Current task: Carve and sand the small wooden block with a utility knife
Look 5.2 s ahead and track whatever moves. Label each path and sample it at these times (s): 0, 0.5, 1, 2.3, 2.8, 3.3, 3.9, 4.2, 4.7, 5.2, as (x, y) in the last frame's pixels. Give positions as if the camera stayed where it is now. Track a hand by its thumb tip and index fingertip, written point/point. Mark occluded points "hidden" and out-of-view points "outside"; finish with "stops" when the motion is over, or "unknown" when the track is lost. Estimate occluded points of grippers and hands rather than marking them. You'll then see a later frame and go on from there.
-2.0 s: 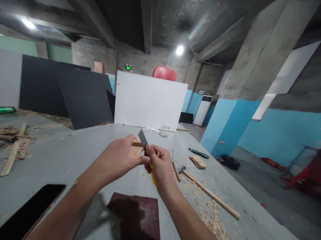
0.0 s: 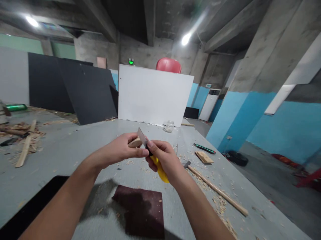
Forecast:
small wooden block: (135, 143) (142, 145) (143, 146) (146, 145) (147, 144) (142, 146) (144, 143) (147, 142) (143, 145) (146, 142)
yellow utility knife: (153, 157) (156, 162) (155, 156) (159, 157) (159, 153) (158, 143) (159, 157) (162, 154) (155, 151) (165, 149)
left hand: (151, 154)/(146, 148) (158, 162)/(148, 155) (156, 149)/(148, 157) (159, 158)/(151, 153) (160, 152)/(154, 155) (155, 153)/(144, 154) (156, 156)/(147, 150) (160, 151)/(150, 151) (157, 149)/(148, 156) (159, 149)/(149, 145)
right hand: (146, 140)/(147, 155) (147, 148)/(149, 160) (149, 139)/(151, 151) (150, 146)/(152, 156) (152, 144)/(153, 153) (158, 136)/(157, 145) (152, 146)/(155, 155) (154, 144)/(160, 154) (152, 141)/(152, 151) (161, 133)/(159, 143)

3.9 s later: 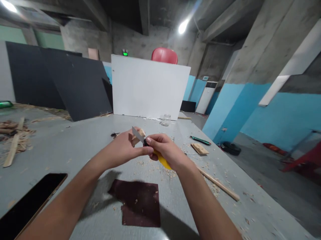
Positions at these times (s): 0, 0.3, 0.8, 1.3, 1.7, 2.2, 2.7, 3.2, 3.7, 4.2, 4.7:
small wooden block: (138, 137) (141, 135) (138, 138) (141, 136) (144, 135) (144, 135) (143, 136) (143, 139) (144, 136) (140, 148) (137, 133)
yellow utility knife: (153, 150) (157, 147) (150, 144) (159, 142) (163, 142) (163, 142) (164, 141) (164, 141) (164, 142) (165, 141) (163, 143)
left hand: (151, 149)/(141, 144) (154, 144)/(145, 144) (152, 142)/(143, 149) (154, 142)/(144, 139) (153, 137)/(147, 129) (153, 139)/(147, 127) (144, 140)/(144, 125) (144, 142)/(145, 131) (147, 142)/(142, 128) (150, 134)/(156, 140) (138, 127)/(146, 138)
right hand: (145, 139)/(149, 148) (147, 137)/(155, 147) (146, 134)/(147, 145) (155, 126)/(153, 136) (153, 128)/(155, 135) (152, 131)/(154, 135) (153, 131)/(157, 136) (152, 130)/(155, 136) (151, 130)/(151, 133) (148, 136)/(149, 136) (157, 126)/(154, 139)

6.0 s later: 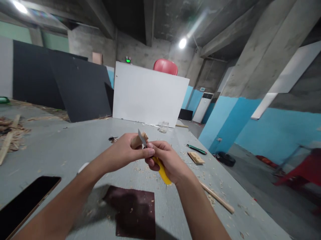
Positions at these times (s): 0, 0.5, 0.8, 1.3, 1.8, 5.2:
small wooden block: (139, 141) (141, 139) (136, 142) (136, 144) (141, 142) (102, 141)
left hand: (155, 153)/(152, 155) (154, 147)/(144, 153) (152, 147)/(147, 156) (149, 155)/(136, 153) (150, 146)/(139, 151) (97, 104)/(129, 119)
right hand: (146, 142)/(149, 155) (148, 140)/(150, 150) (145, 139)/(146, 151) (145, 145)/(147, 154) (153, 134)/(154, 143) unknown

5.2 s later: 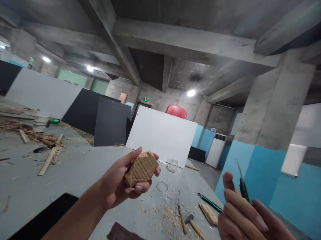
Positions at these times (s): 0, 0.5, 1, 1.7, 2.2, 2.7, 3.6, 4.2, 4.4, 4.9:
small wooden block: (141, 169) (159, 212) (155, 194) (150, 178) (156, 180) (157, 186) (158, 183) (145, 173) (149, 180) (152, 187)
yellow utility knife: hidden hidden (241, 223) (177, 200) (169, 200) (176, 219) (173, 201) (173, 200) (167, 208) (167, 216)
left hand: (143, 148)/(156, 158) (168, 223)/(166, 203) (163, 197)/(161, 183) (155, 164)/(167, 176) (169, 210)/(171, 178) (169, 217)/(168, 179) (169, 200)/(157, 190) (158, 190)/(147, 180) (164, 205)/(155, 189) (166, 213)/(157, 200)

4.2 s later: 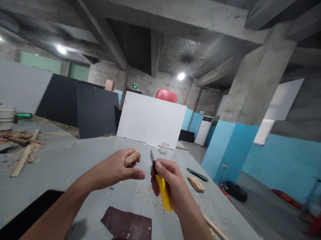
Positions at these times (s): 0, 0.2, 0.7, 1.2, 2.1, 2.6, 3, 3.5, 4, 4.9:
small wooden block: (132, 159) (135, 165) (139, 172) (144, 164) (141, 169) (144, 164) (143, 163) (140, 162) (147, 161) (133, 164)
yellow utility knife: (160, 181) (154, 191) (154, 197) (156, 184) (156, 193) (157, 181) (155, 178) (151, 184) (155, 178) (155, 179)
left hand: (145, 174)/(135, 166) (151, 187)/(143, 173) (153, 194)/(145, 183) (157, 175)/(147, 177) (152, 192)/(142, 177) (158, 176)/(149, 178) (153, 167)/(142, 170) (153, 177)/(142, 173) (150, 164)/(142, 168) (135, 143)/(142, 171)
right hand: (155, 161)/(153, 176) (147, 169)/(147, 182) (145, 177)/(143, 189) (148, 162)/(148, 175) (147, 171)/(147, 182) (149, 164)/(150, 176) (150, 156)/(151, 167) (145, 163)/(147, 177) (151, 155)/(152, 165) (152, 158)/(149, 170)

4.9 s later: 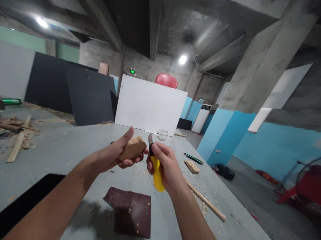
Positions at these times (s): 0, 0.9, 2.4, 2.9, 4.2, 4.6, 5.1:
small wooden block: (132, 149) hidden (138, 146) (143, 148) (143, 148) (144, 150) (138, 149)
yellow utility knife: (155, 163) (154, 170) (155, 166) (157, 164) (156, 164) (153, 161) (151, 167)
right hand: (152, 143)/(149, 154) (143, 153)/(144, 166) (148, 149)/(151, 163) (149, 150)/(154, 162) (149, 148)/(149, 159) (149, 141)/(149, 152) (143, 150)/(145, 161)

